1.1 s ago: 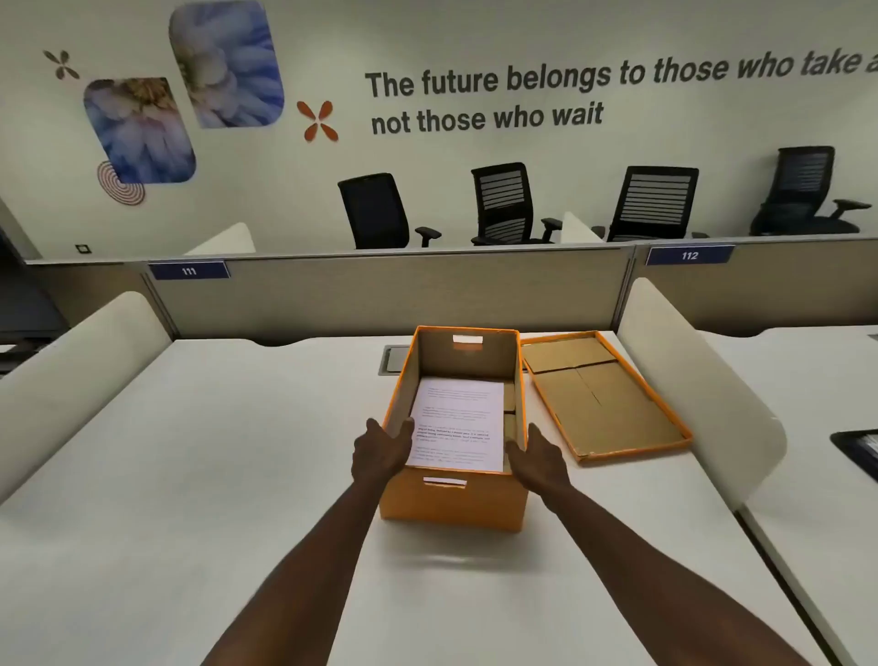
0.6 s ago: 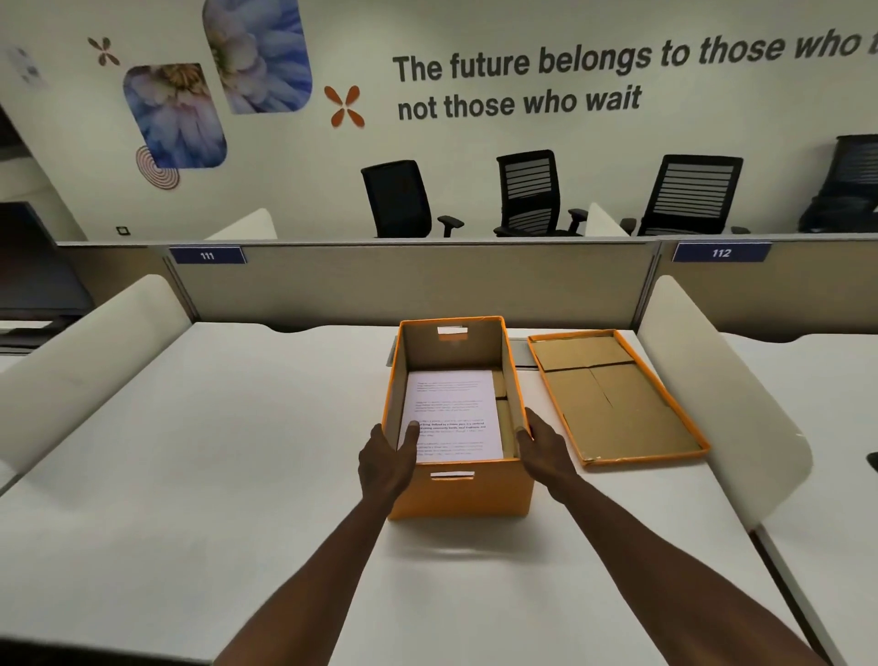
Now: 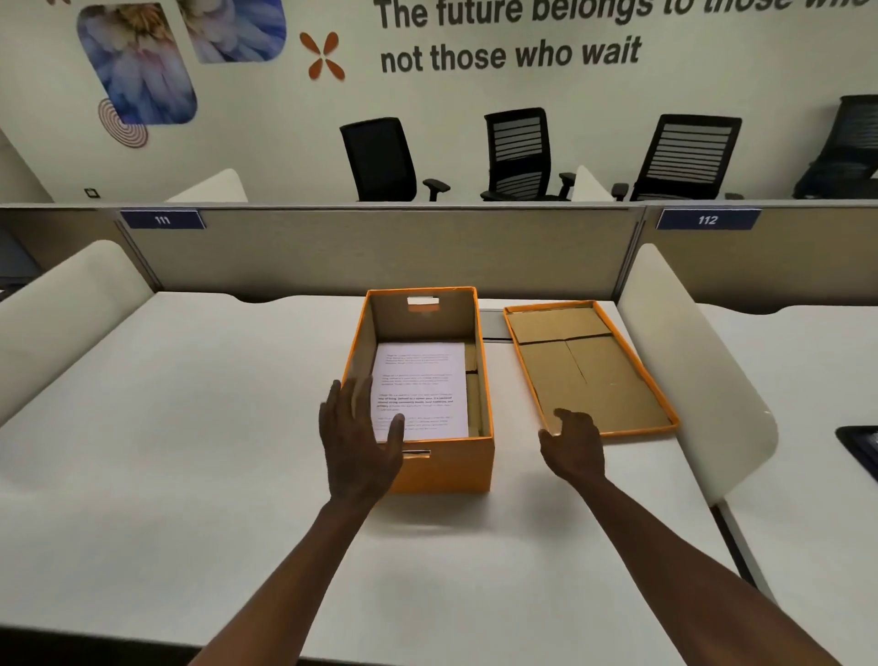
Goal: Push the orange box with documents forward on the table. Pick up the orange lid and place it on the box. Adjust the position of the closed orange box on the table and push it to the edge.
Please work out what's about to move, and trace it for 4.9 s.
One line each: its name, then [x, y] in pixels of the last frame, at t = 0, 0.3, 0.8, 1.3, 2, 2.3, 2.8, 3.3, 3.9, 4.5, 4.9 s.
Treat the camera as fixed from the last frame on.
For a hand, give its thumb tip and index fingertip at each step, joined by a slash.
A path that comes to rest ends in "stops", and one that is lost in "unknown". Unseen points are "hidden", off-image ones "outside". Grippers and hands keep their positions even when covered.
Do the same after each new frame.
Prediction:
orange box lid: [587, 368] [588, 372] [594, 405] [614, 398] [633, 287] [537, 266] [406, 343] [415, 364] [418, 368] [426, 388] [426, 386]
left hand: [406, 418]/[373, 383] [516, 455]/[510, 415] [553, 466]/[543, 466] [578, 466]/[569, 453] [534, 390]/[509, 359] [432, 359]/[425, 338] [334, 381]/[323, 354] [356, 383]/[339, 367] [350, 348]/[341, 351] [360, 293]/[373, 304] [371, 285]/[378, 295]
right hand: [545, 433]/[560, 411] [580, 458]/[572, 442] [579, 493]/[574, 484] [549, 412]/[564, 417] [741, 339]/[727, 320] [670, 322]/[670, 272] [468, 391]/[485, 366] [471, 399]/[495, 381] [469, 398]/[490, 379] [472, 298]/[486, 304] [475, 290]/[478, 292]

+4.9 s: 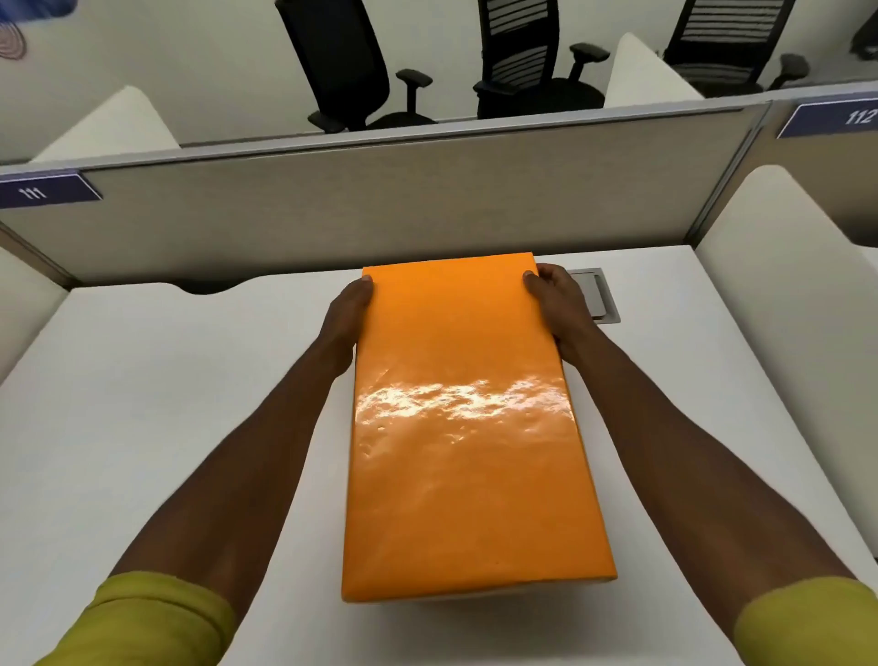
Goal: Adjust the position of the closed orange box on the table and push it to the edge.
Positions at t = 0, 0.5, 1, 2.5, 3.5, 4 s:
orange box with documents: hidden hidden hidden [458, 593] [67, 515] [63, 511]
orange box lid: [464, 412] [462, 408] [469, 414] [422, 442] outside outside
left hand: [369, 282]/[379, 288] [376, 283]/[368, 281] [366, 367]/[368, 343] [372, 630]/[315, 501] outside outside
right hand: [529, 276]/[528, 273] [528, 275]/[533, 260] [547, 349]/[555, 322] [488, 617]/[516, 487] outside/[21, 430] [25, 413]/[94, 384]

